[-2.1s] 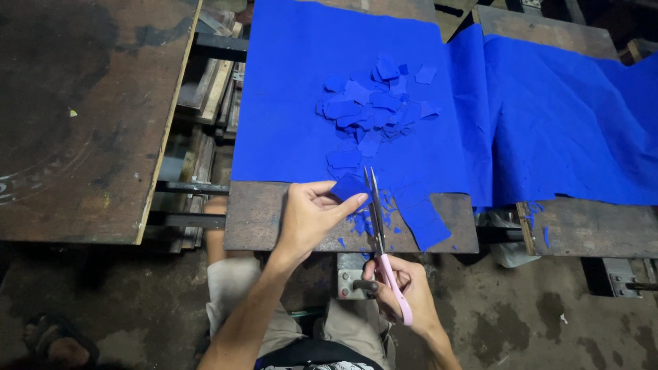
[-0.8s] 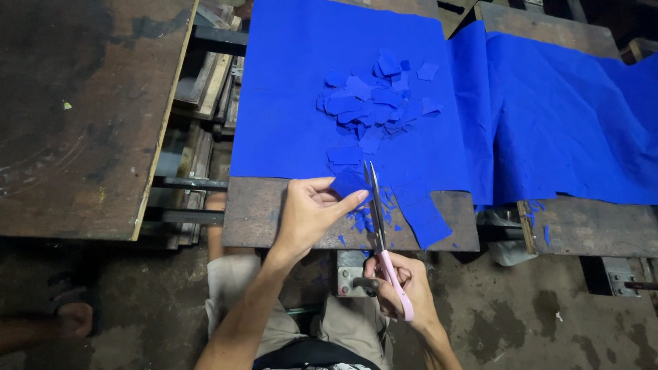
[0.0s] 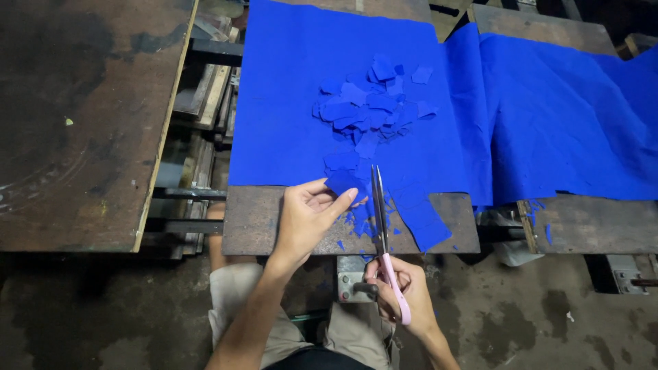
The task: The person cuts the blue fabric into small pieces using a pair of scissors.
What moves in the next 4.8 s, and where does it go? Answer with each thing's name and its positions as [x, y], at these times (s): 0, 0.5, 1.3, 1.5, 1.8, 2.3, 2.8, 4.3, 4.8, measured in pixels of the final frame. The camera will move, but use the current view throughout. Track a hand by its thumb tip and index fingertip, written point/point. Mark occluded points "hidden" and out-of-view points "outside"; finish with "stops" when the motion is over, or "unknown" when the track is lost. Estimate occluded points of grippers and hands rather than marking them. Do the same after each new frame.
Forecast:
small blue fabric piece: [345, 186] [350, 189] [350, 191] [349, 191] [349, 192] [348, 193] [347, 193] [361, 214] [367, 215]
left hand: [357, 193]/[360, 184] [361, 195]/[361, 187] [363, 196]/[359, 189] [364, 195]/[359, 188] [364, 198]/[359, 188] [362, 198]/[358, 188] [362, 198]/[357, 188] [367, 207]/[361, 196] [369, 204]/[365, 208]
right hand: [365, 274]/[370, 284] [366, 278]/[366, 284] [375, 287]/[367, 286] [373, 286]/[367, 286] [370, 285]/[367, 286] [369, 284]/[367, 287] [371, 284]/[368, 287] [364, 278]/[369, 287] [364, 278]/[368, 288]

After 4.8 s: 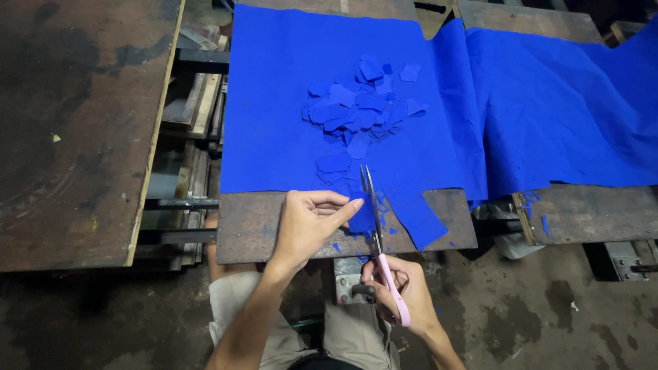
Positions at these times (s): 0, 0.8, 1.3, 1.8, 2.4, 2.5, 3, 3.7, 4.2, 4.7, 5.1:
small blue fabric piece: [361, 214] [360, 215] [347, 200] [342, 198] [337, 193] [335, 193] [346, 184] [344, 181] [347, 188] stops
left hand: [362, 203]/[359, 207] [362, 206]/[358, 209] [356, 201]/[352, 190] [353, 201]/[349, 189] [348, 192]/[347, 186] [349, 194]/[345, 184] [356, 196]/[337, 208] [350, 192]/[337, 187] [351, 199]/[339, 185] stops
right hand: [362, 277]/[367, 286] [360, 277]/[368, 288] [361, 274]/[368, 284] [359, 277]/[365, 284] [362, 277]/[361, 274] [363, 280]/[364, 277] [365, 279]/[366, 279] stops

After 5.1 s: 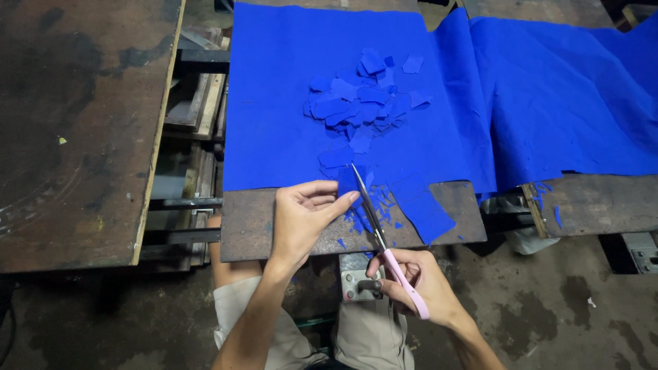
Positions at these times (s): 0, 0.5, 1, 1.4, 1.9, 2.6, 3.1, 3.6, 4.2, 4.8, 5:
small blue fabric piece: [351, 186] [352, 184] [352, 184] [351, 185] [351, 185] [351, 187] [351, 188] [354, 193] [357, 194] [356, 200] [357, 201]
left hand: [355, 196]/[341, 185] [354, 193]/[342, 182] [355, 194]/[343, 181] [356, 196]/[344, 186] [357, 197]/[344, 191] [357, 196]/[343, 190] [356, 188]/[345, 197] [359, 193]/[347, 207] [360, 193]/[350, 207] [355, 190]/[356, 192] [357, 191]/[358, 193]
right hand: [376, 283]/[373, 281] [374, 279]/[374, 280] [377, 277]/[374, 281] [373, 275]/[374, 280] [370, 274]/[373, 281] stops

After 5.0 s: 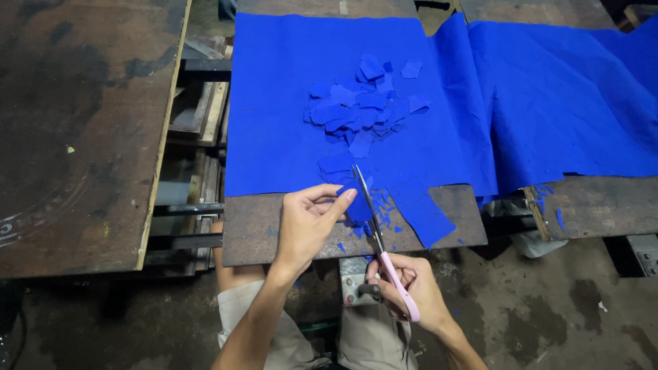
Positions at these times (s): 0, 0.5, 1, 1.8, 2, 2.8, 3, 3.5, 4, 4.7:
left hand: [355, 194]/[356, 196] [355, 195]/[354, 200] [358, 195]/[359, 201] [353, 197]/[344, 185] [349, 194]/[346, 186] [354, 197]/[348, 191] stops

